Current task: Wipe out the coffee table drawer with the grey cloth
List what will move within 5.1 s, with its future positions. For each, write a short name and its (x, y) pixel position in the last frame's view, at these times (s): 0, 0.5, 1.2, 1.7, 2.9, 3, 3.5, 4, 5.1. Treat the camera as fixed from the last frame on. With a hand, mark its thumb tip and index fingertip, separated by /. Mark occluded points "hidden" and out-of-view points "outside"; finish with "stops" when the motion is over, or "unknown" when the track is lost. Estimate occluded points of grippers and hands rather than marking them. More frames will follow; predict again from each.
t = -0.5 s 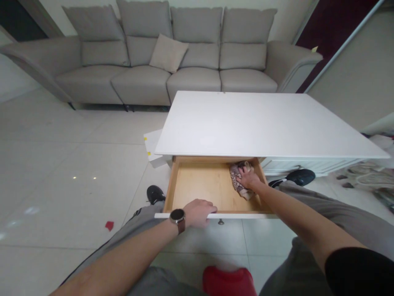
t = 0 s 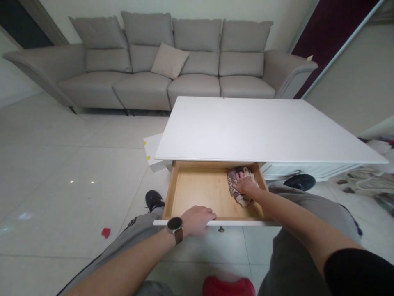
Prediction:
grey patterned cloth: (242, 186) (240, 185) (236, 183) (236, 187) (194, 186) (206, 182) (246, 190) (246, 199) (233, 182)

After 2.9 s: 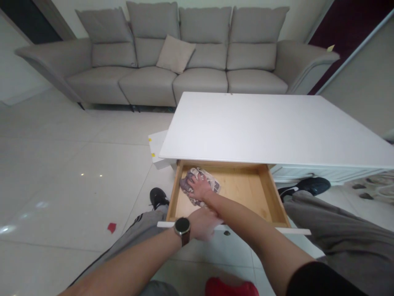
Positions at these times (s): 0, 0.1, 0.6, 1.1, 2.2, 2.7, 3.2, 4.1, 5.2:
grey patterned cloth: (199, 186) (211, 183) (254, 192) (253, 202) (240, 183) (192, 182) (191, 196) (245, 205) (192, 197)
right hand: (187, 194)/(188, 181) (200, 188)/(201, 176) (245, 189)/(245, 176) (253, 215)/(246, 189) (232, 180)/(237, 171) (182, 180)/(187, 172) (188, 208)/(187, 193) (250, 215)/(232, 197) (192, 198)/(180, 195)

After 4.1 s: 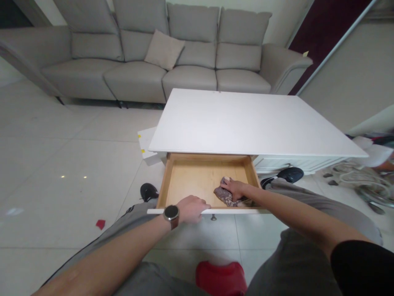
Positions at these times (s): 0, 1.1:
grey patterned cloth: (231, 194) (182, 188)
right hand: (235, 202)/(219, 188) (181, 190)/(170, 188)

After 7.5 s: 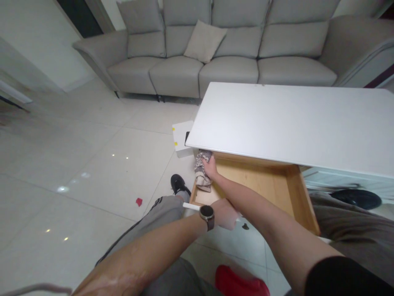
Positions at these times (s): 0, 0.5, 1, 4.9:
grey patterned cloth: (203, 170) (206, 182) (213, 183) (296, 213)
right hand: (203, 158)/(207, 153) (205, 174)/(207, 166) (213, 180)/(210, 170) (286, 215)/(280, 207)

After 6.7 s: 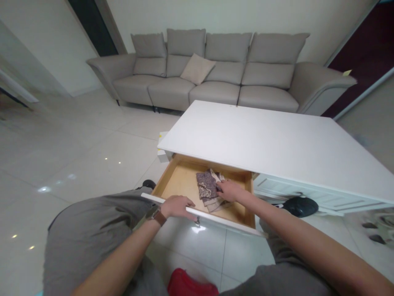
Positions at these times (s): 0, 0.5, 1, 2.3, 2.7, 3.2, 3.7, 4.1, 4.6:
grey patterned cloth: (211, 190) (217, 191) (210, 186) (192, 176) (195, 177) (231, 195) (183, 180) (197, 182) (232, 189)
left hand: (196, 215)/(196, 207) (226, 203)/(226, 183) (214, 197)/(215, 175) (199, 181)/(198, 167) (204, 182)/(199, 166) (237, 213)/(245, 192) (187, 191)/(189, 172) (201, 195)/(203, 174) (241, 207)/(247, 186)
right hand: (219, 193)/(217, 186) (222, 234)/(218, 220) (246, 194)/(242, 189) (245, 190)/(242, 189) (245, 191)/(242, 190) (244, 189)/(242, 186) (245, 189)/(243, 187) (248, 195)/(242, 192) (245, 192)/(241, 187)

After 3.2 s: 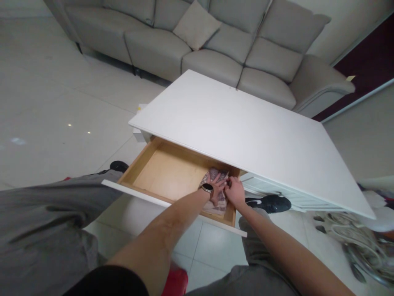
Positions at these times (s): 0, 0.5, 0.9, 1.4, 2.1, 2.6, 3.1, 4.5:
grey patterned cloth: (214, 190) (162, 168) (178, 173) (217, 183) (163, 165) (173, 178) hidden hidden
left hand: (217, 209)/(229, 188) (166, 182)/(170, 159) (181, 188)/(187, 164) (223, 203)/(232, 182) (174, 175)/(171, 154) (177, 195)/(183, 167) unknown

